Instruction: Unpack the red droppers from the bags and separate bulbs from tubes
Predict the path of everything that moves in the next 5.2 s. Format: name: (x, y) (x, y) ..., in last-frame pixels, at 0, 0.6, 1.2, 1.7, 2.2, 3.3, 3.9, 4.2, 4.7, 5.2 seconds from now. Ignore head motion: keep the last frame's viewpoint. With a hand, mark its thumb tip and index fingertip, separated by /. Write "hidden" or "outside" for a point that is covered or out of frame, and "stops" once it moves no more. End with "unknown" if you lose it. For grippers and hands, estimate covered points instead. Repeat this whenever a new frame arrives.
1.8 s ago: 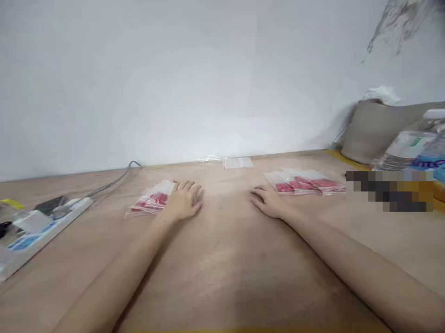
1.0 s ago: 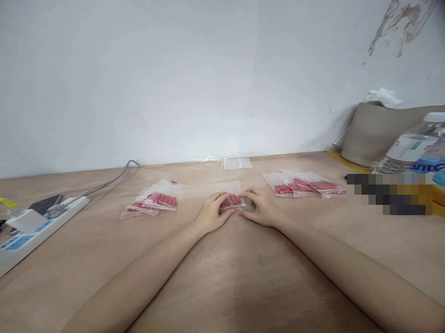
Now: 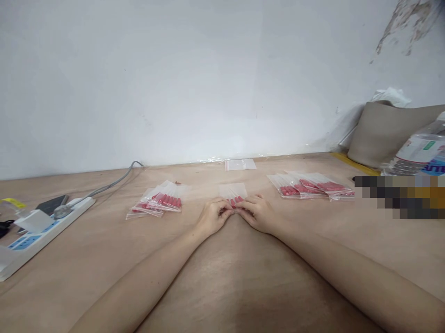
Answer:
clear zip bag: (234, 195) (232, 194) (231, 193) (230, 193) (230, 194) (234, 207) (232, 205) stops
bunch of red-bulb droppers: hidden hidden hidden hidden hidden hidden hidden hidden (237, 206) (246, 201)
left hand: (234, 210)/(234, 213) (235, 209)/(241, 209) (234, 207)/(234, 209) (235, 208)/(234, 208) (232, 207)/(234, 207) (232, 211)/(236, 201) (226, 213)/(228, 204) stops
right hand: (239, 210)/(236, 209) (241, 206)/(239, 207) (240, 203)/(236, 206) (239, 205)/(234, 208) (237, 206)/(236, 208) (246, 220)/(244, 218) (245, 213)/(241, 204) (243, 217)/(241, 207) (241, 219)/(241, 209) (254, 208)/(252, 194)

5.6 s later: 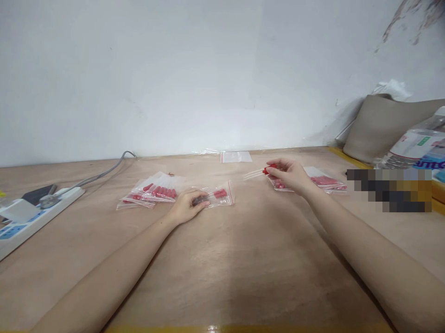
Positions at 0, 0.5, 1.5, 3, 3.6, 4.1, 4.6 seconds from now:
clear zip bag: (216, 195) (215, 195) (222, 205) (223, 201) (222, 201) (218, 199) (210, 207)
bunch of red-bulb droppers: (259, 173) (252, 179) stops
bunch of red-bulb droppers: (214, 195) (214, 195) (223, 202) (257, 183) stops
left hand: (209, 202)/(211, 196) (208, 202)/(209, 196) (215, 208)/(219, 198) (218, 209)/(222, 198) (218, 209)/(222, 198) (217, 206)/(217, 197) (213, 199)/(214, 191)
right hand: (265, 170)/(265, 166) (254, 191)/(247, 184) (231, 205)/(235, 200) (261, 188)/(256, 186) (257, 182)/(253, 185) (259, 184)/(258, 185) (246, 202)/(245, 203)

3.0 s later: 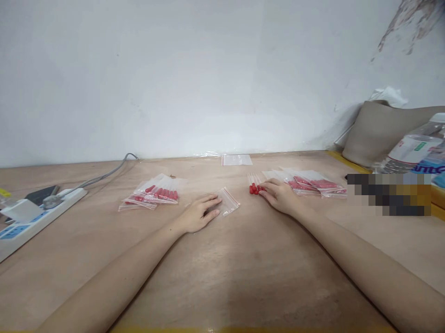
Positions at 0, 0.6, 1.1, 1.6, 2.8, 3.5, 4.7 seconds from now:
clear zip bag: (224, 203) (223, 202) (219, 201) (212, 209) (181, 182) stops
clear zip bag: (167, 189) (167, 189) (167, 189) (167, 189) (166, 192) (212, 205) (211, 203)
left hand: (219, 211)/(223, 200) (219, 211)/(223, 200) (218, 208)/(218, 199) (214, 201)/(215, 193) (166, 203)/(170, 203) (239, 211)/(236, 213) (234, 207)/(233, 212)
right hand: (262, 191)/(257, 188) (257, 185)/(253, 187) (260, 187)/(258, 188) (247, 204)/(245, 205) (248, 204)/(246, 206) (244, 213)/(237, 203) (240, 211)/(240, 214)

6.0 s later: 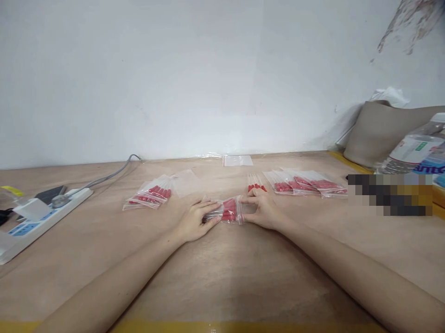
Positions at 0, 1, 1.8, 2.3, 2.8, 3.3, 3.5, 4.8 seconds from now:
clear zip bag: (224, 211) (222, 213) (221, 210) (222, 211) (221, 211) (224, 214) (223, 215) (206, 209)
bunch of red-bulb droppers: hidden (230, 208) (272, 169) (264, 182) stops
bunch of red-bulb droppers: hidden hidden (221, 209) (221, 209) (221, 209) (224, 213) (225, 214) (255, 183)
left hand: (220, 218)/(223, 205) (219, 219)/(220, 208) (217, 219)/(217, 207) (217, 220)/(218, 207) (217, 220)/(219, 207) (218, 222)/(223, 205) (218, 224)/(223, 204) (200, 203)/(196, 195)
right hand: (237, 217)/(236, 203) (235, 218)/(235, 209) (277, 170)/(280, 166) (267, 187)/(261, 184) (245, 206)/(241, 208) (234, 217)/(238, 210) (232, 218)/(233, 211) (251, 192)/(248, 189)

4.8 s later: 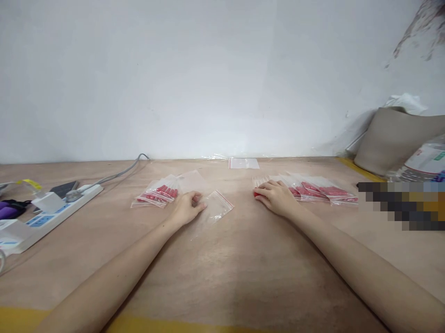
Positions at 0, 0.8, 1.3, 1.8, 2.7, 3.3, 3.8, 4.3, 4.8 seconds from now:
clear zip bag: (212, 210) (198, 182) (188, 178) (185, 183) stops
clear zip bag: (168, 189) (168, 189) (168, 189) (160, 189) (224, 205) (217, 227) (214, 226) (216, 226) (217, 220)
left hand: (205, 204)/(202, 195) (203, 187)/(204, 176) (187, 180)/(186, 176) (156, 179)/(146, 185) (213, 204)/(218, 200) (239, 222)/(242, 209) (233, 218)/(238, 222) (231, 213)/(233, 219) (226, 207)/(228, 214)
right hand: (257, 195)/(255, 192) (248, 205)/(246, 207) (248, 205)/(246, 208) (247, 206)/(245, 208) (235, 223)/(231, 212) (238, 214)/(239, 216) (241, 224)/(234, 224) (241, 217)/(235, 223) (240, 218)/(238, 224)

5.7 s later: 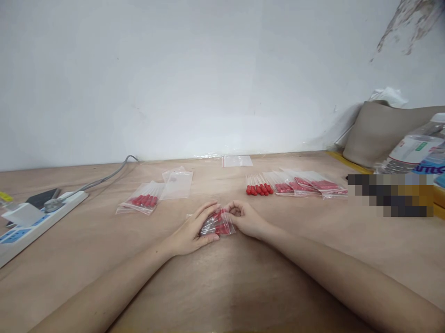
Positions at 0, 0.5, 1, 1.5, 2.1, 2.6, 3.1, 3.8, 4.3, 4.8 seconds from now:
clear zip bag: (214, 225) (213, 223) (208, 219) (209, 218) (215, 220) (214, 222) (213, 221) (213, 221) (215, 224) (219, 229)
single red-bulb dropper: (219, 216) (227, 217) (237, 174) (239, 182) (236, 188) stops
bunch of red-bulb droppers: hidden (210, 226) (210, 226) (210, 226) (210, 226) (219, 225) (243, 192) (241, 182) (243, 187) (243, 187)
single red-bulb dropper: hidden hidden (207, 214) (207, 214) (207, 214) (207, 214) (207, 214) (207, 214) (207, 214) (217, 224)
left hand: (218, 237)/(221, 207) (215, 236)/(219, 207) (209, 232)/(213, 208) (209, 232)/(213, 208) (214, 230)/(217, 205) (217, 233)/(220, 207) (214, 232)/(219, 209) (214, 232)/(219, 210) (214, 240)/(216, 206) (219, 243)/(224, 211)
right hand: (221, 216)/(225, 214) (231, 206)/(237, 206) (240, 180)/(237, 181) (241, 194)/(242, 196) (229, 221)/(228, 221) (226, 230)/(226, 225) (255, 181)/(253, 179) (240, 191)/(237, 193) (237, 217)/(235, 221) (229, 223)/(227, 222)

